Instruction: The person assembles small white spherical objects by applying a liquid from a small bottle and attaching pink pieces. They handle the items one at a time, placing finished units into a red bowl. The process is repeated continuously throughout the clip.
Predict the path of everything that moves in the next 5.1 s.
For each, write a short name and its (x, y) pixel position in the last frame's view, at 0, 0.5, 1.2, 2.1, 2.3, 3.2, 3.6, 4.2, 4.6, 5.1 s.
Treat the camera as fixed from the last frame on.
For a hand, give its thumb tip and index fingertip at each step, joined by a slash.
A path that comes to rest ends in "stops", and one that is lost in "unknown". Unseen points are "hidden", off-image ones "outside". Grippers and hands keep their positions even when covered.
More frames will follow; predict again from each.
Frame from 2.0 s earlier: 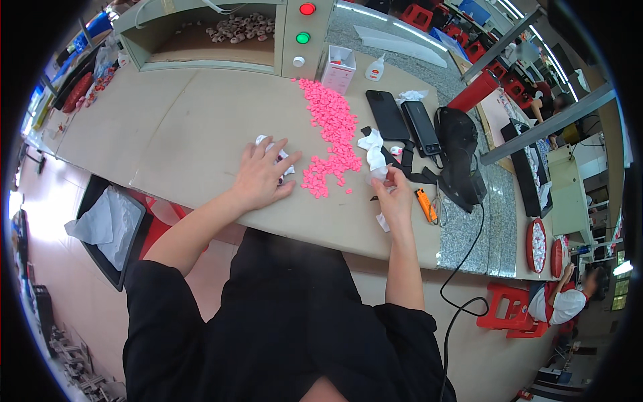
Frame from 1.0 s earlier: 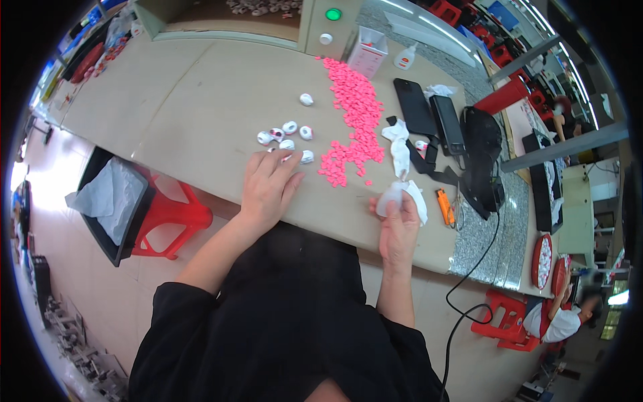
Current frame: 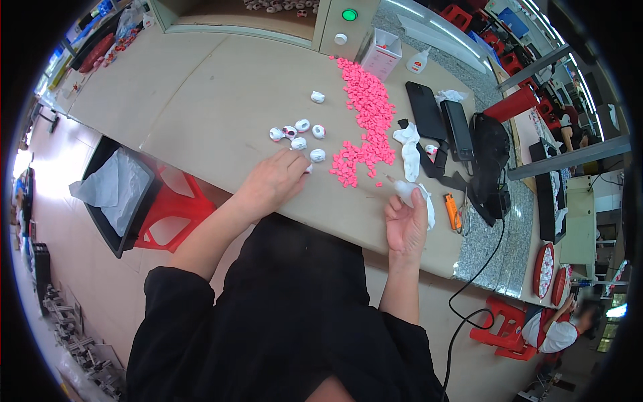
small translucent glue bottle: (407, 191) (416, 187) (405, 206) (401, 204) stops
small white round toy piece: (306, 168) (348, 183) stops
left hand: (301, 177)/(311, 161) (350, 189)/(351, 174) (351, 196)/(355, 179) stops
right hand: (414, 192)/(411, 185) (418, 183)/(418, 176) (401, 207)/(410, 196) (395, 203)/(405, 195) (395, 202)/(404, 194) (389, 202)/(403, 196) stops

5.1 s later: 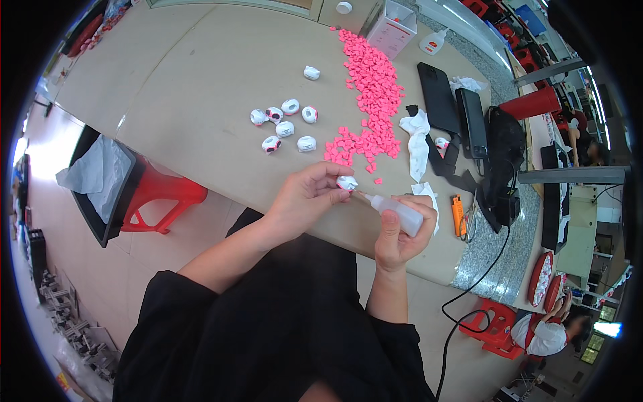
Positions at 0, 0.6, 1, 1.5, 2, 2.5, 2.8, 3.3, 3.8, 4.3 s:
small translucent glue bottle: (400, 214) (402, 213) (424, 206) (414, 182) (415, 193) (395, 175) (401, 208) (390, 209) (383, 206) (370, 214)
small white round toy piece: (347, 183) (348, 183) (346, 181) (345, 175) (344, 162) (342, 166) (352, 179) (351, 190) (347, 185) (343, 187)
tiny pink plastic piece: hidden hidden hidden hidden hidden hidden (369, 189) (355, 196) (352, 194) (349, 192)
left hand: (346, 193)/(352, 176) (346, 193)/(352, 177) (345, 189)/(349, 172) (344, 184)/(346, 167) (343, 171)/(347, 152) (343, 175)/(346, 155) (347, 189)/(354, 172) (345, 196)/(355, 182) stops
right hand: (386, 211)/(405, 204) (387, 208)/(407, 201) (429, 204)/(426, 197) (415, 184)/(415, 169) (395, 187)/(409, 176) (380, 165)/(385, 162) (373, 190)/(375, 184) (360, 199)/(366, 192) (356, 193)/(358, 185) (351, 199)/(353, 189)

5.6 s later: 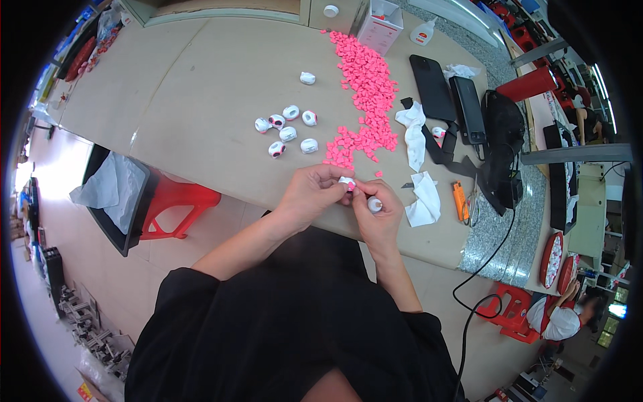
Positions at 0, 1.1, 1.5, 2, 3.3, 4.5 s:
small translucent glue bottle: (375, 204) (380, 202) (374, 205) (383, 201) (392, 201) (400, 172)
small white round toy piece: (347, 183) (347, 178) (345, 181) (351, 179) (316, 163) (216, 130)
small white round toy piece: (276, 149) (276, 149) (276, 149) (276, 149) (276, 149) (333, 166)
tiny pink plastic piece: (351, 187) (351, 182) (350, 185) (356, 179) (323, 163) (212, 132)
left hand: (347, 184)/(354, 176) (347, 181)/(354, 172) (347, 185)/(354, 174) (347, 179)/(355, 175) (313, 173)/(316, 156) (334, 173)/(337, 158)
right hand: (356, 192)/(355, 184) (357, 188)/(358, 175) (355, 191)/(355, 179) (361, 187)/(359, 177) (368, 190)/(377, 173) (396, 169)/(402, 158)

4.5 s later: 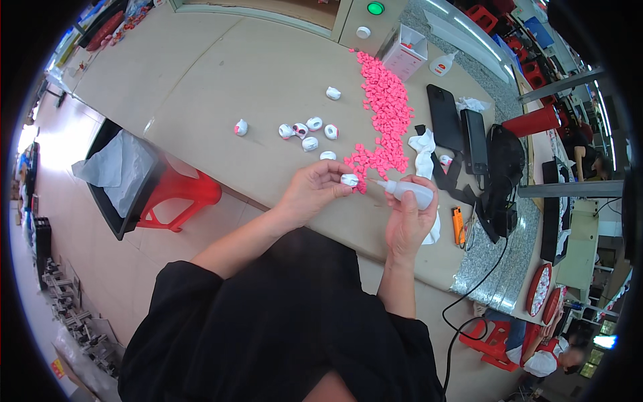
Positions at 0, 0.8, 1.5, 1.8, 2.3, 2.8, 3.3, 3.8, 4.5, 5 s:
small translucent glue bottle: (410, 193) (398, 205) (397, 205) (397, 205) (392, 208) (395, 207) (395, 209) (395, 208) (425, 203) (404, 212)
right hand: (407, 190)/(413, 181) (388, 203)/(401, 195) (387, 202)/(399, 194) (387, 202)/(399, 194) (378, 205)/(395, 197) (383, 203)/(399, 197) (385, 204)/(398, 199) (383, 203)/(398, 197) (411, 202)/(431, 190) (392, 201)/(405, 195)

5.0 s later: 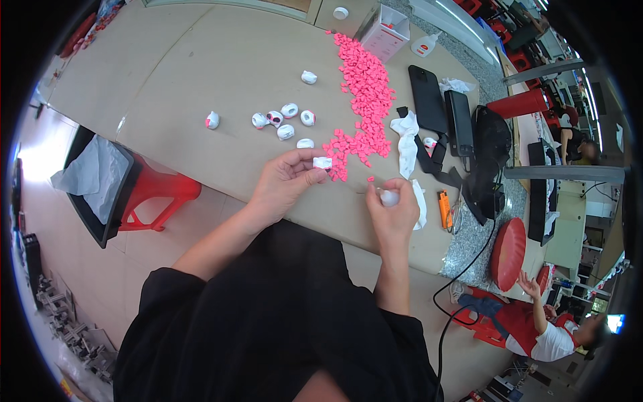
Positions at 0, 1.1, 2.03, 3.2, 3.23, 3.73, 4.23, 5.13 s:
small translucent glue bottle: (389, 198) (371, 195) (358, 201) (355, 198) (353, 199) (343, 207) (381, 194) (500, 290)
small white round toy piece: (323, 163) (334, 178) (328, 178) (328, 172) (328, 172) (327, 175) (333, 171) hidden
tiny pink plastic piece: (371, 179) (339, 183) (332, 182) (333, 177) (333, 177) (330, 180) (338, 174) hidden
left hand: (323, 173)/(327, 155) (330, 182)/(341, 170) (327, 181)/(336, 169) (330, 179)/(339, 164) (330, 179)/(339, 164) (327, 181)/(338, 168) (327, 172)/(338, 167) (222, 100)/(206, 88)
right hand: (375, 188)/(389, 180) (343, 185)/(346, 178) (336, 187)/(338, 181) (336, 181)/(337, 174) (336, 182)/(337, 174) (336, 187)/(338, 179) (357, 179)/(359, 172) (504, 274)/(492, 281)

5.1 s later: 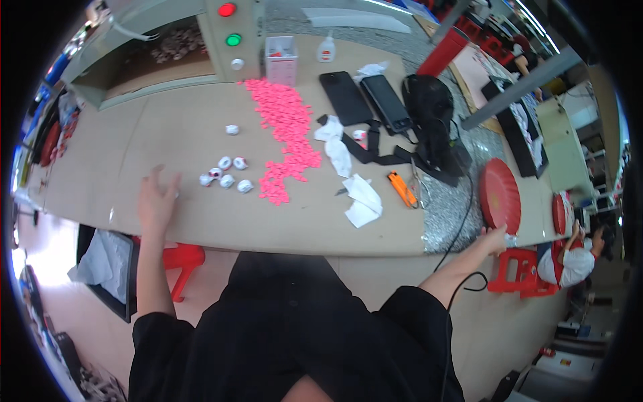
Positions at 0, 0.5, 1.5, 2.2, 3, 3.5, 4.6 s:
small translucent glue bottle: (509, 241) (509, 242) (389, 180) (325, 175) (334, 165) (312, 182) (303, 198)
red scalloped bowl: (499, 198) (502, 200) (317, 133) (147, 167) stops
small white round toy piece: hidden hidden (347, 140) (128, 151) (122, 166) stops
small white round toy piece: hidden hidden (302, 128) (153, 153) (135, 156) stops
small white round toy piece: (244, 186) (244, 186) (244, 186) (244, 186) (255, 188) (262, 190) (265, 193)
small white round toy piece: (360, 135) (360, 135) (356, 119) (149, 136) (130, 155) stops
left hand: (175, 175)/(162, 170) (239, 130)/(231, 128) (269, 107)/(251, 73) (116, 203)/(117, 200) (253, 196)/(258, 179) (263, 197)/(263, 180) (266, 201)/(267, 184)
right hand: (506, 223)/(498, 236) (501, 225)/(500, 229) (372, 169)/(376, 146) (333, 166)/(323, 159) (334, 170)/(335, 158) (305, 187)/(313, 170) (290, 206)/(303, 188)

